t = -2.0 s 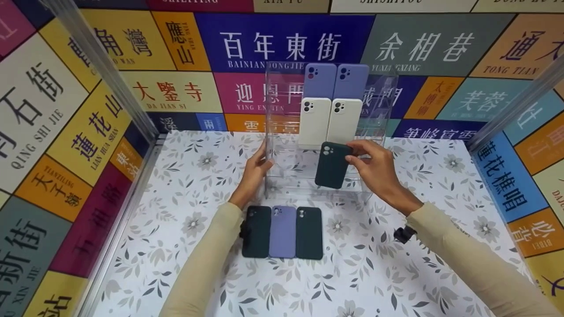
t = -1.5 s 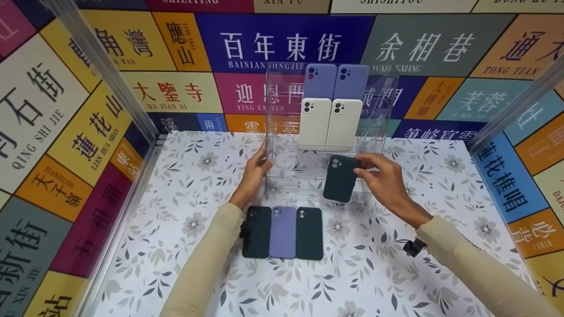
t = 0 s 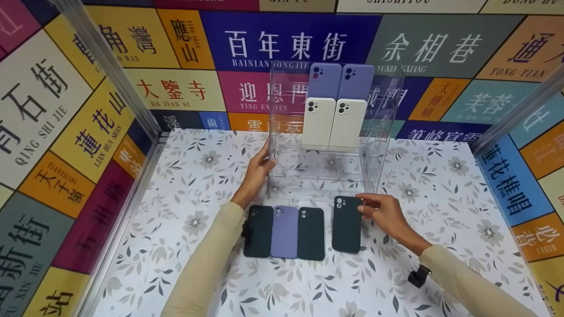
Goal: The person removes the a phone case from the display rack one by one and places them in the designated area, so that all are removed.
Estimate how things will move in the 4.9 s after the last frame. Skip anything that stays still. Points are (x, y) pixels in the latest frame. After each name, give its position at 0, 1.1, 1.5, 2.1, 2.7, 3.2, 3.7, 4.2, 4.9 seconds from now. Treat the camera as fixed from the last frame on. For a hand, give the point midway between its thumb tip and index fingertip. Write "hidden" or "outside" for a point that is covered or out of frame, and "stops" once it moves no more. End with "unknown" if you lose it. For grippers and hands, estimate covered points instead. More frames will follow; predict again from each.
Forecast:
dark green phone case: (346, 225) (338, 236) stops
right hand: (362, 198) (352, 209) (351, 211) (349, 211) (353, 203) (358, 191) (369, 175) (374, 156) (378, 127)

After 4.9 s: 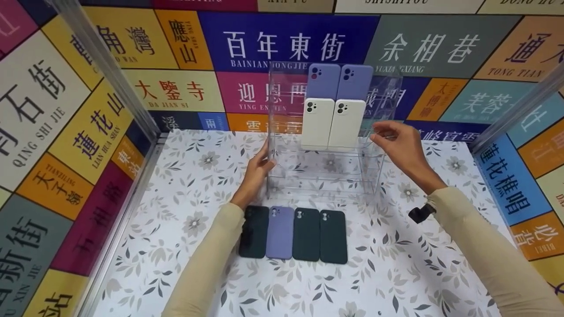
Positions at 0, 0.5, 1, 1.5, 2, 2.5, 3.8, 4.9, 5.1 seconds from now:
white phone case: (347, 123) (347, 123) (347, 123) (346, 124) (348, 130) (361, 126) (370, 177) (371, 212) (368, 220)
right hand: (377, 127) (373, 112) (371, 110) (366, 104) (371, 111) (386, 107) (390, 156) (389, 187) (387, 194)

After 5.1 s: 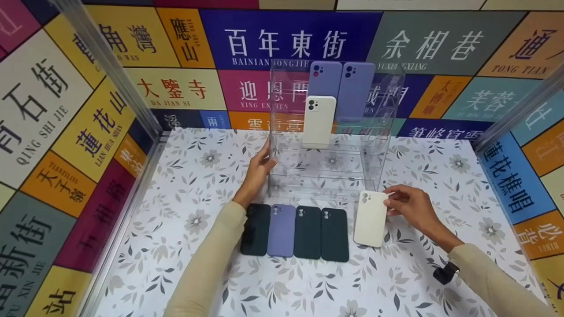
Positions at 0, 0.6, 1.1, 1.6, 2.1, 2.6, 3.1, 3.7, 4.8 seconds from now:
white phone case: (370, 218) (364, 233) stops
right hand: (389, 192) (379, 206) (375, 209) (373, 210) (375, 207) (380, 187) (384, 155) (384, 135) (361, 115)

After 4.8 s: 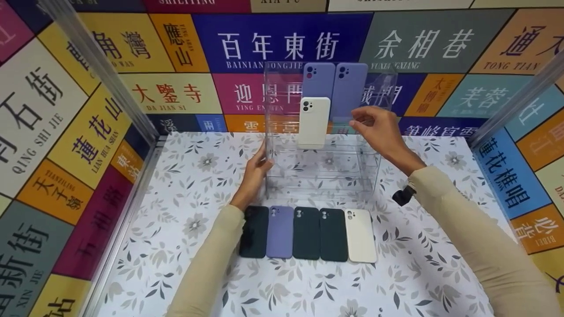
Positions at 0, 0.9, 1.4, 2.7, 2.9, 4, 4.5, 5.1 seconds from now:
white phone case: (314, 122) (314, 122) (314, 122) (348, 129) (352, 135) (374, 166) (385, 183) (391, 204)
right hand: (356, 115) (337, 104) (331, 103) (371, 112) (375, 117) (397, 147) (408, 163) (411, 181)

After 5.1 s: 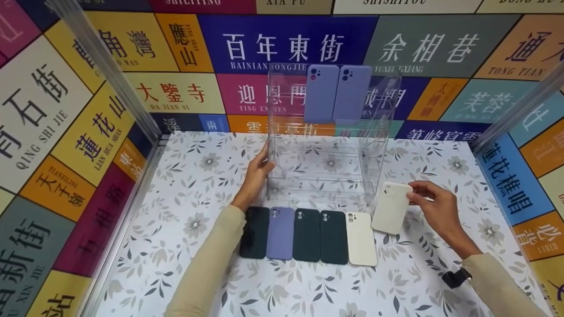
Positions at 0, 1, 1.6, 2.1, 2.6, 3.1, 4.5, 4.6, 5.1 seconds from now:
white phone case: (392, 208) (390, 235) (389, 239) stops
right hand: (413, 185) (405, 207) (401, 211) (400, 212) (409, 202) (420, 178) (420, 113) (418, 111) (406, 100)

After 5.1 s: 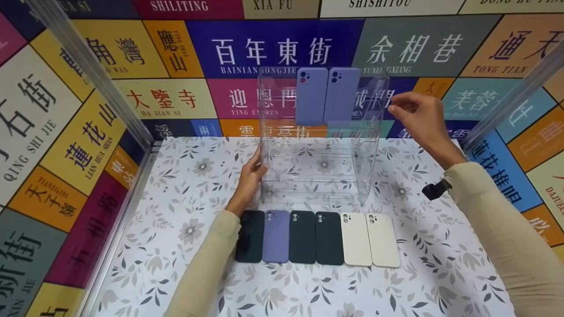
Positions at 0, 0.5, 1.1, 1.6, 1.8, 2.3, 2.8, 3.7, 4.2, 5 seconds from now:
purple phone case: (342, 95) (342, 95) (342, 95) (342, 95) (342, 95) (342, 96) (353, 90) (374, 110) (375, 140) (385, 171)
right hand: (395, 100) (381, 92) (369, 80) (365, 71) (362, 71) (362, 73) (377, 67) (400, 88) (400, 118) (406, 149)

